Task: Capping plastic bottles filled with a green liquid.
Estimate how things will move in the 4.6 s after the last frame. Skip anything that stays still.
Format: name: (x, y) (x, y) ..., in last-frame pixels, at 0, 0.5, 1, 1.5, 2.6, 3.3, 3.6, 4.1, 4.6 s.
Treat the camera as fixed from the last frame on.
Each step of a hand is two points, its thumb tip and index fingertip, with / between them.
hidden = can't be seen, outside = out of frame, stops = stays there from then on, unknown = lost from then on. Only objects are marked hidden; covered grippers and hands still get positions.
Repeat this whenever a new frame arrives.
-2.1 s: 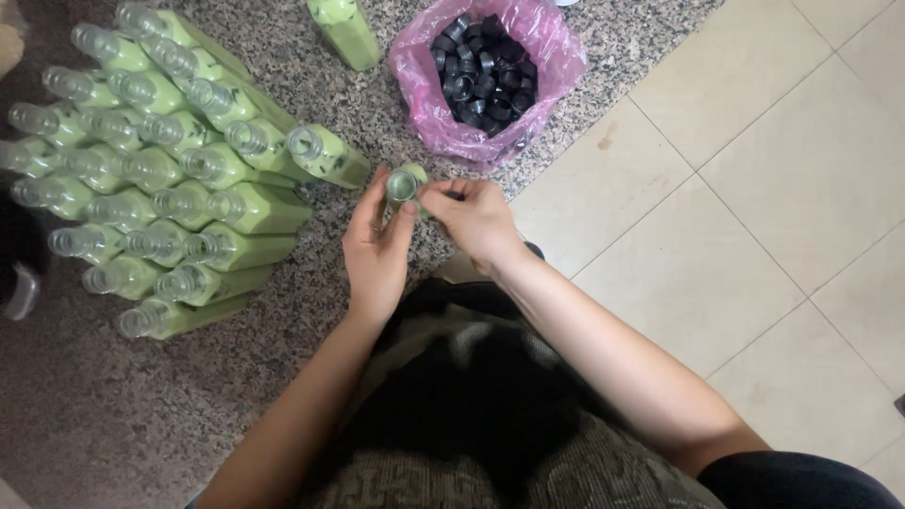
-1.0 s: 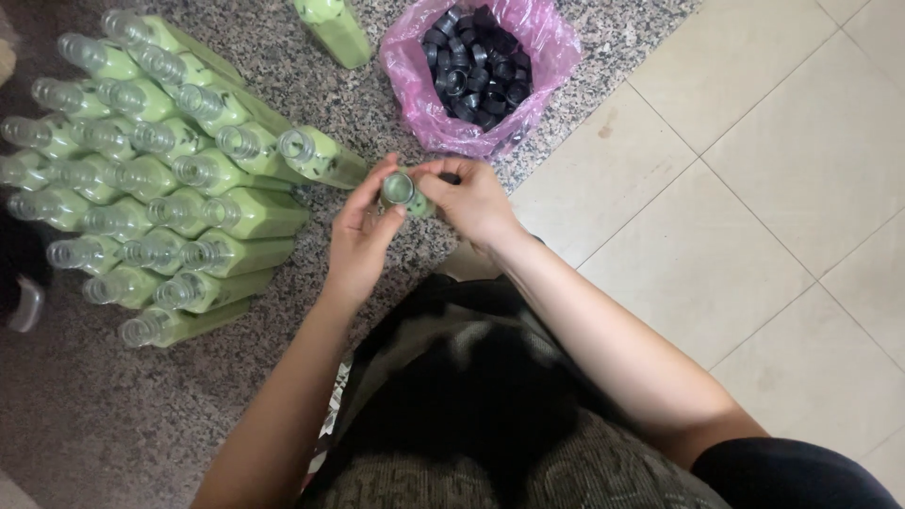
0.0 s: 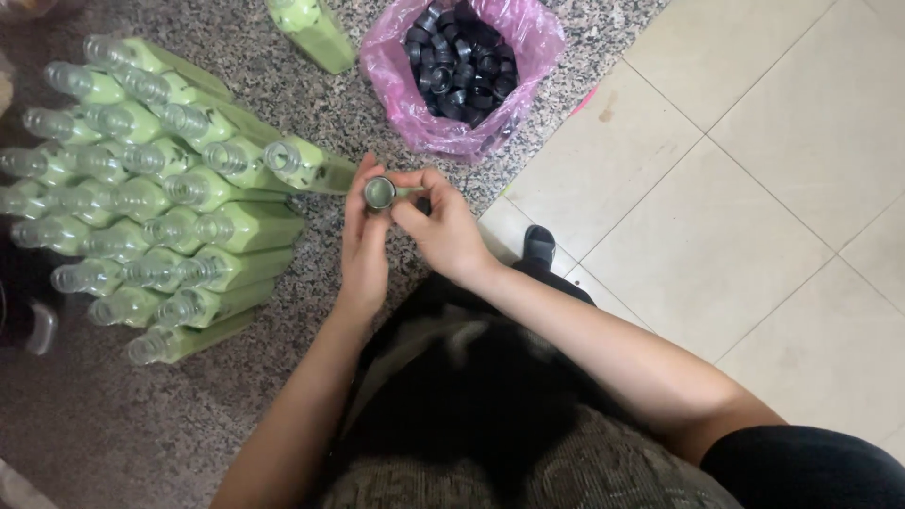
plastic bottle of green liquid: (390, 197) (387, 202) (390, 200) (387, 200) (365, 209) (317, 253) (319, 263) (371, 258) (317, 242)
black bottle cap: (421, 205) (426, 199) hidden hidden (289, 10) hidden (219, 126) (317, 168) (259, 135)
left hand: (384, 204)/(378, 168) (387, 212)/(384, 174) (393, 202)/(380, 168) (421, 206)/(383, 165) (420, 223)/(414, 120) (337, 275)/(376, 161) (376, 304)/(384, 175) (404, 314)/(428, 156) (413, 279)/(308, 163)
right hand: (393, 206)/(385, 177) (391, 197)/(387, 184) (393, 181)/(393, 177) (425, 192)/(436, 186) (411, 51)/outside unknown

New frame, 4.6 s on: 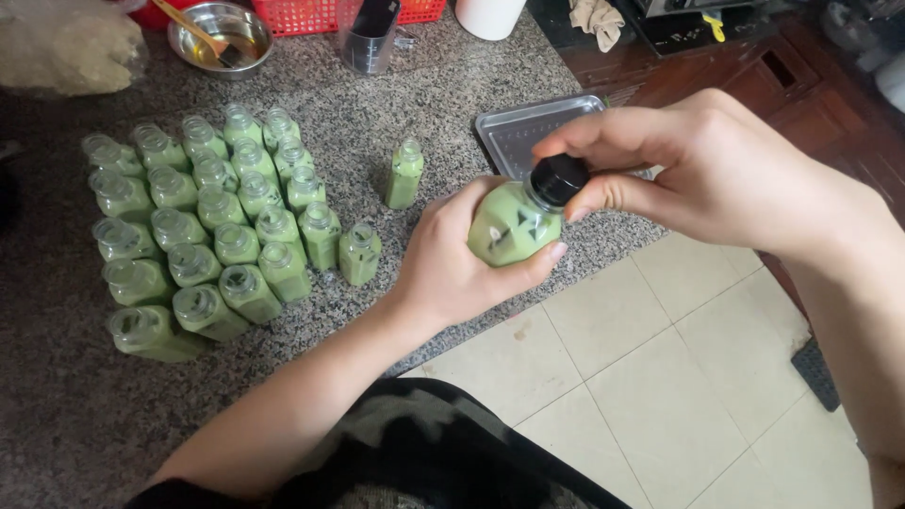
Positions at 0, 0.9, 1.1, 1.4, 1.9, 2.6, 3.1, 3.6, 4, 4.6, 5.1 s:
plastic bottle of green liquid: (509, 230) (510, 215) (509, 231) (518, 243) (510, 241) (492, 176) (510, 194) (507, 206) (515, 219) (540, 258) (514, 243)
black bottle cap: (559, 178) (550, 155) (568, 159) (593, 205) (601, 190) (576, 128) (561, 89) (562, 109) (600, 138) (598, 206) (587, 170)
left hand: (553, 252)/(523, 202) (554, 239)/(506, 184) (517, 237)/(522, 182) (479, 227)/(527, 260) (455, 230)/(496, 243) (428, 209)/(441, 184) (467, 202)/(524, 213) (447, 216)/(517, 225) (447, 224)/(491, 226) (531, 241)/(543, 288) (500, 228)/(521, 273)
right hand: (582, 221)/(549, 157) (527, 152)/(548, 153) (542, 149)/(582, 172) (573, 200)/(598, 179) (580, 164)/(613, 186) (564, 87)/(573, 135) (626, 108)/(548, 83) (588, 144)/(552, 83) (565, 113)/(612, 149) (568, 199)/(603, 187) (641, 190)/(575, 194)

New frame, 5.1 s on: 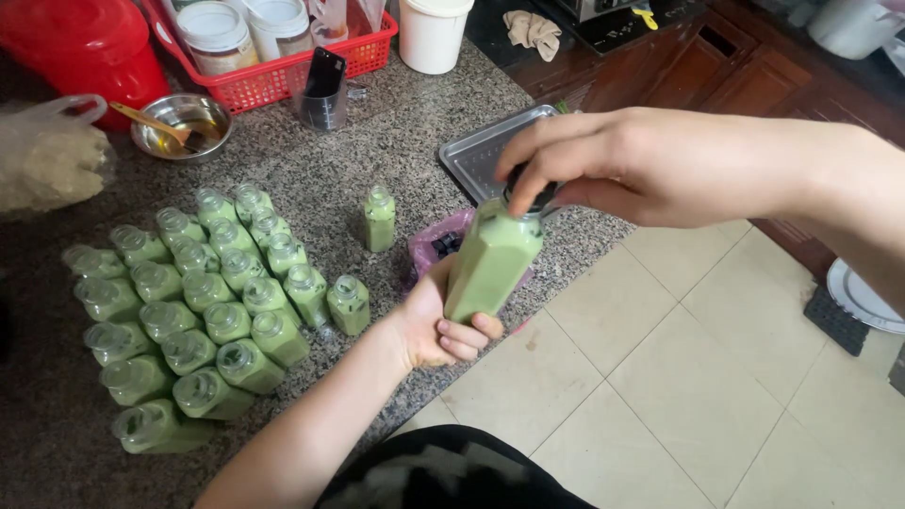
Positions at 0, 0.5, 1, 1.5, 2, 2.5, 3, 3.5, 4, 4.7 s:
plastic bottle of green liquid: (492, 262) (494, 263) (464, 242) (445, 270) (440, 287) (434, 291) (436, 298) (439, 303) (444, 314) (472, 334)
black bottle cap: (532, 187) (547, 164) hidden hidden hidden hidden hidden hidden hidden hidden
left hand: (477, 250)/(503, 290) (474, 249)/(507, 289) (432, 236)/(481, 259) (402, 270)/(455, 285) (408, 279)/(444, 301) (404, 284)/(440, 303) (404, 286)/(432, 308) (409, 295)/(442, 318) (420, 296)/(452, 327) (453, 297)/(473, 357)
right hand: (586, 195)/(525, 212) (564, 204)/(516, 169) (513, 210)/(491, 170) (485, 256)/(467, 213) (461, 275)/(456, 234) (465, 277)/(448, 236) (473, 287)/(444, 245) (478, 287)/(446, 259) (479, 282)/(445, 275) (513, 289)/(479, 288)

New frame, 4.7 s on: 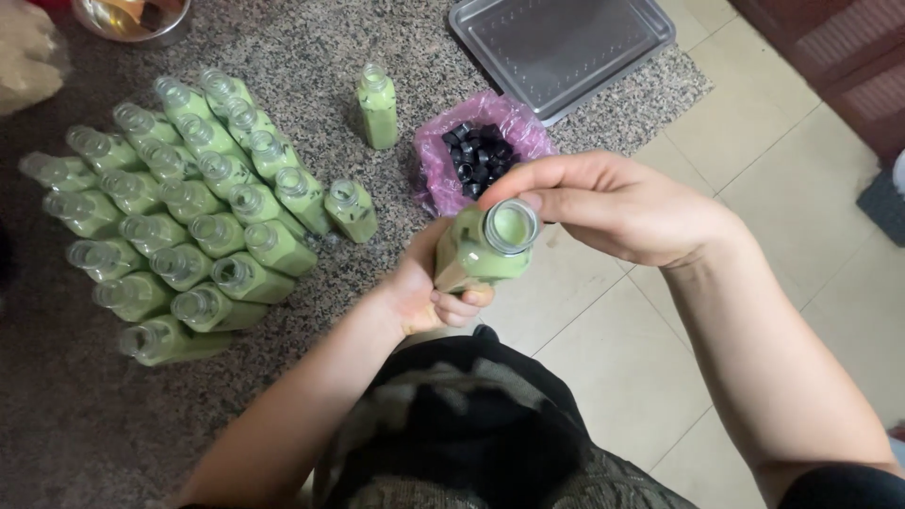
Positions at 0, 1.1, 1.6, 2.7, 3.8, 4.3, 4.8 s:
plastic bottle of green liquid: (481, 252) (472, 231) (470, 234) (530, 189) (500, 182) (490, 185) (490, 185)
left hand: (459, 207)/(484, 273) (454, 214)/(480, 249) (460, 219)/(474, 256) (458, 195)/(464, 173) (486, 172)/(481, 145) (463, 171)/(466, 150) (464, 167)/(464, 149)
right hand: (529, 202)/(488, 202) (527, 190)/(465, 179) (518, 187)/(463, 181) (483, 201)/(521, 167) (456, 201)/(497, 138) (444, 206)/(487, 144) (440, 199)/(483, 143)

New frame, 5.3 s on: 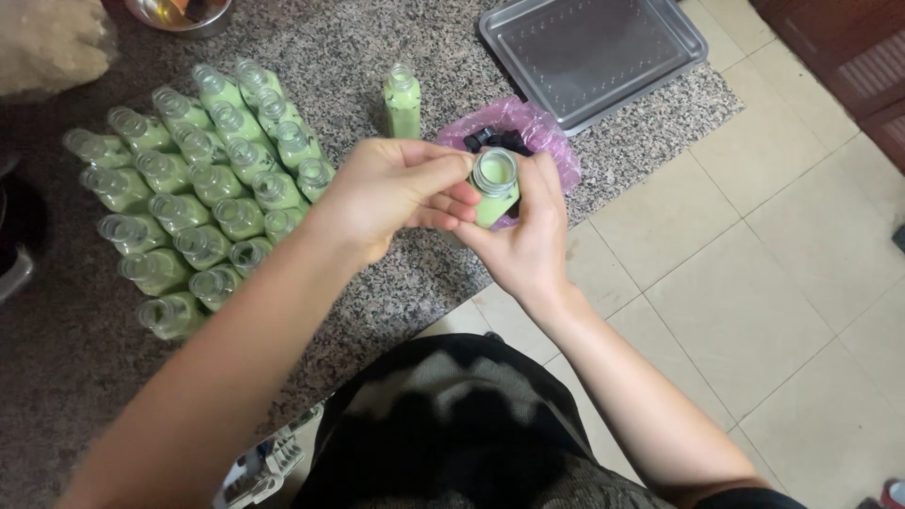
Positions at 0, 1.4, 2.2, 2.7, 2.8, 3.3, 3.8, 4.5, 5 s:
plastic bottle of green liquid: (495, 194) (454, 191) (422, 209) (423, 218) (427, 218) (435, 217) (459, 210) stops
black bottle cap: hidden hidden hidden hidden hidden hidden (508, 122) (485, 157) (491, 156)
left hand: (465, 165)/(473, 163) (474, 248)/(455, 162) (452, 253)/(440, 165) (454, 254)/(441, 170) (452, 254)/(450, 176) (455, 258)/(455, 175) (485, 247)/(473, 168) (489, 237)/(467, 161) (484, 238)/(460, 161)
right hand: (447, 207)/(487, 151) (408, 230)/(455, 143) (462, 209)/(443, 167) (463, 209)/(444, 177) (473, 205)/(451, 179) (480, 177)/(448, 179) (515, 155)/(477, 88) (518, 175)/(465, 131) (487, 195)/(498, 123)

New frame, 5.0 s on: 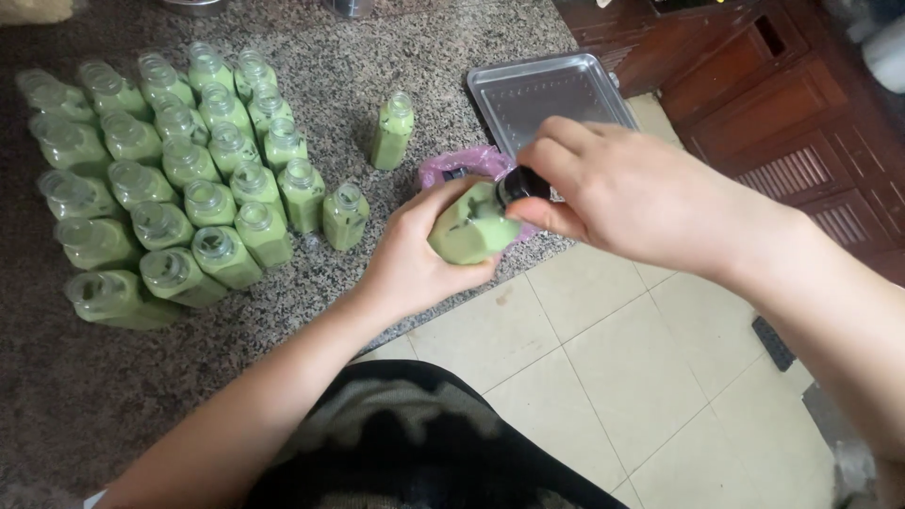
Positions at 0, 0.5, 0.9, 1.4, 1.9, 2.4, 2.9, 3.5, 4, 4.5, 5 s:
plastic bottle of green liquid: (471, 229) (482, 248) (491, 255) (490, 242) (509, 306) (502, 271) (518, 251) (500, 225) (516, 229) (606, 231) (627, 239)
black bottle cap: (525, 187) (534, 210) (538, 212) (534, 201) (593, 258) (584, 228) hidden hidden (560, 165) (605, 171) (601, 183)
left hand: (491, 261)/(487, 187) (502, 288)/(504, 212) (502, 302)/(513, 220) (511, 280)/(505, 205) (526, 338)/(546, 305) (496, 247)/(545, 211) (479, 222)/(507, 243) (434, 189)/(441, 198) (484, 225)/(516, 244) (538, 259)/(542, 273) (510, 221)/(512, 226)
right hand: (517, 219)/(533, 161) (540, 252)/(533, 183) (548, 243)/(504, 153) (532, 235)/(552, 171) (555, 252)/(570, 236) (547, 214)/(579, 215) (578, 231)/(595, 214) (587, 193)/(612, 227) (594, 201)/(582, 184) (589, 256)/(610, 212) (621, 252)/(622, 232)

